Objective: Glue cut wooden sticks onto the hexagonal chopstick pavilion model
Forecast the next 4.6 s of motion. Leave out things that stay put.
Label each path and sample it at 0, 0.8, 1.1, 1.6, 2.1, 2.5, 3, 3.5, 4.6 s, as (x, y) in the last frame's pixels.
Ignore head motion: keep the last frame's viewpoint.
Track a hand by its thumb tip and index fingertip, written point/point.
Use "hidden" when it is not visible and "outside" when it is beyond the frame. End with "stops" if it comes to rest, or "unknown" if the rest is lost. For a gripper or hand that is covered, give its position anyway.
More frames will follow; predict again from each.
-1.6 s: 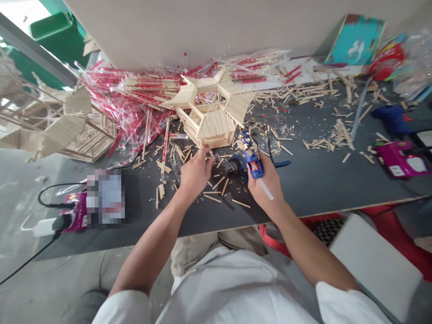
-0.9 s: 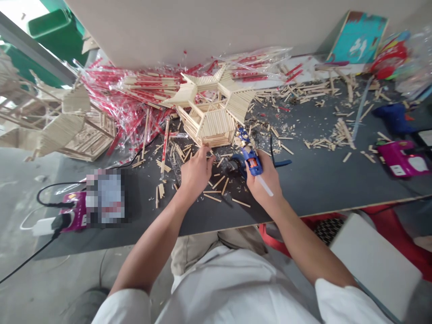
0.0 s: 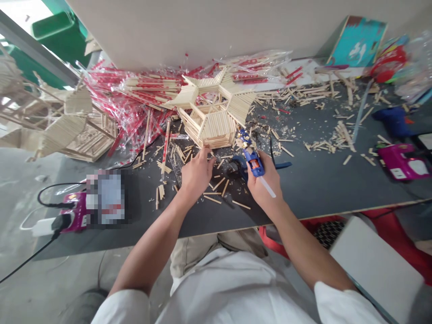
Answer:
blue hot glue gun with orange trigger: (252, 158) (253, 156) (255, 159) (258, 163) (299, 147) (292, 136) (291, 132) (308, 125) (286, 57)
right hand: (250, 165)/(249, 156) (249, 164)/(250, 153) (250, 166)/(253, 153) (251, 169)/(254, 157) (272, 154)/(279, 159) (273, 144)/(279, 156) (270, 138)/(274, 151) (296, 130)/(287, 147) (265, 96)/(278, 62)

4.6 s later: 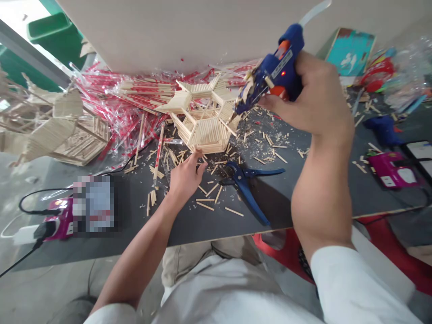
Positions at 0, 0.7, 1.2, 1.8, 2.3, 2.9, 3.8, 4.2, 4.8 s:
blue hot glue gun with orange trigger: (275, 67) (254, 94) (256, 95) (252, 97) (254, 96) (257, 91) (304, 108) (296, 125) (290, 131)
left hand: (205, 163)/(202, 156) (205, 163)/(200, 156) (205, 162)/(201, 155) (205, 163)/(202, 156) (205, 163)/(202, 155) (205, 163)/(202, 156) (215, 175)/(214, 163) (223, 151)/(222, 137) (226, 139)/(225, 127)
right hand: (255, 104)/(268, 71) (263, 108)/(257, 96) (263, 109)/(259, 99) (262, 111)/(261, 100) (262, 110)/(260, 100) (264, 106)/(260, 97) (294, 123)/(307, 117) (289, 126)/(297, 124) (276, 121)/(274, 122)

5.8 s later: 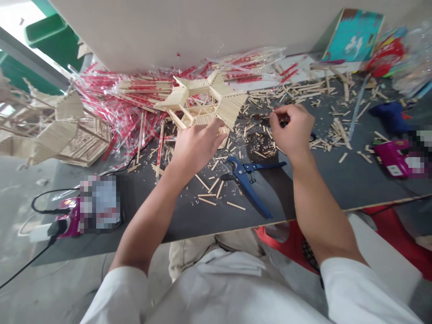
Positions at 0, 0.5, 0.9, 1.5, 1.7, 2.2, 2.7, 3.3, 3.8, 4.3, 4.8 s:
left hand: (221, 135)/(220, 126) (222, 135)/(222, 127) (219, 135)/(221, 123) (221, 140)/(223, 110) (221, 138)/(224, 111) (216, 139)/(223, 111) (217, 139)/(225, 111) (215, 137)/(224, 113) (228, 136)/(228, 127) stops
right hand: (273, 115)/(272, 117) (271, 116)/(269, 118) (264, 118)/(261, 116) (229, 137)/(224, 131) (229, 136)/(221, 127) (227, 137)/(222, 127) (233, 133)/(222, 127) (234, 136)/(226, 119) (241, 132)/(232, 121) stops

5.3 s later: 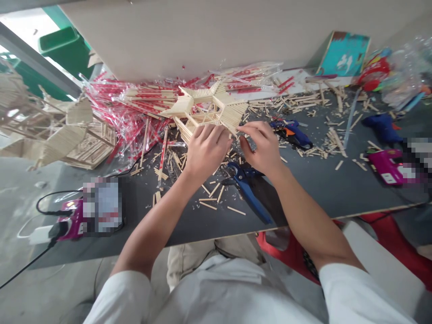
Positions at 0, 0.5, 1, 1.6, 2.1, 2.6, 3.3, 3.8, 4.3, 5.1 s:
short cut wooden stick: hidden hidden hidden hidden hidden hidden (217, 174) (235, 146) stops
left hand: (232, 139)/(229, 134) (231, 142)/(229, 134) (226, 139)/(228, 138) (215, 135)/(215, 138) (201, 153)/(204, 158) (202, 183)/(205, 183) (208, 175)/(215, 173) (245, 150)/(240, 156) (241, 146)/(244, 152) (246, 148)/(245, 156)
right hand: (243, 139)/(235, 129) (245, 138)/(238, 127) (246, 139)/(238, 130) (247, 137)/(240, 132) (245, 140)/(241, 138) (251, 143)/(246, 148) (242, 141)/(240, 143) (240, 140)/(241, 142) (242, 133)/(243, 132) (234, 136)/(235, 132)

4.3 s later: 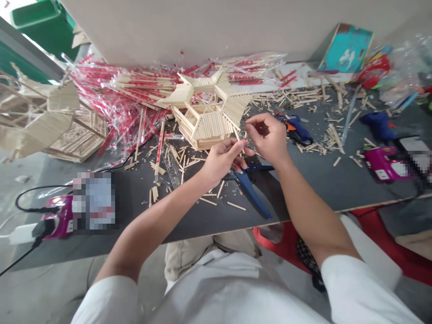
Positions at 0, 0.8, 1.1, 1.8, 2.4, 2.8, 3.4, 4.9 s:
left hand: (245, 140)/(247, 146) (251, 143)/(249, 151) (241, 137)/(243, 144) (243, 137)/(247, 144) (240, 137)/(247, 146) (236, 135)/(243, 139) (236, 135)/(242, 139) (235, 135)/(237, 139)
right hand: (246, 126)/(247, 126) (237, 129)/(238, 125) (237, 130)/(238, 125) (231, 124)/(232, 121) (234, 126)/(229, 121) stops

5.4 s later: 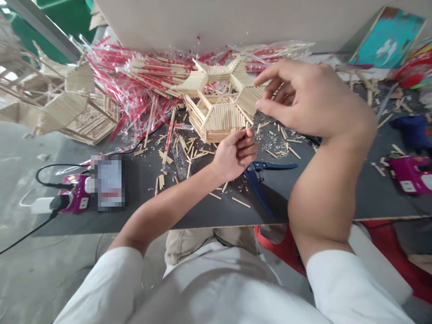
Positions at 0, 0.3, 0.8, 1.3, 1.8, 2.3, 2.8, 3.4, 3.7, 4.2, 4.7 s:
short cut wooden stick: (248, 129) (250, 146) (216, 151) (216, 154) (217, 154) (216, 153) (220, 152) stops
left hand: (250, 131)/(248, 135) (252, 149)/(249, 158) (213, 154)/(214, 160) (213, 156)/(212, 163) (214, 156)/(213, 164) (214, 155)/(213, 165) (220, 156)/(222, 164) (221, 158)/(220, 163) (222, 159)/(222, 163) (212, 154)/(214, 154) (213, 156)/(218, 152)
right hand: (258, 105)/(252, 89) (274, 107)/(267, 99) (217, 161)/(218, 157) (216, 155)/(220, 156) (218, 156)/(222, 156) (218, 158)/(221, 160) (223, 150)/(223, 145) (218, 157)/(219, 153) (218, 157)/(221, 156) (219, 156)/(219, 156) (224, 154)/(219, 153)

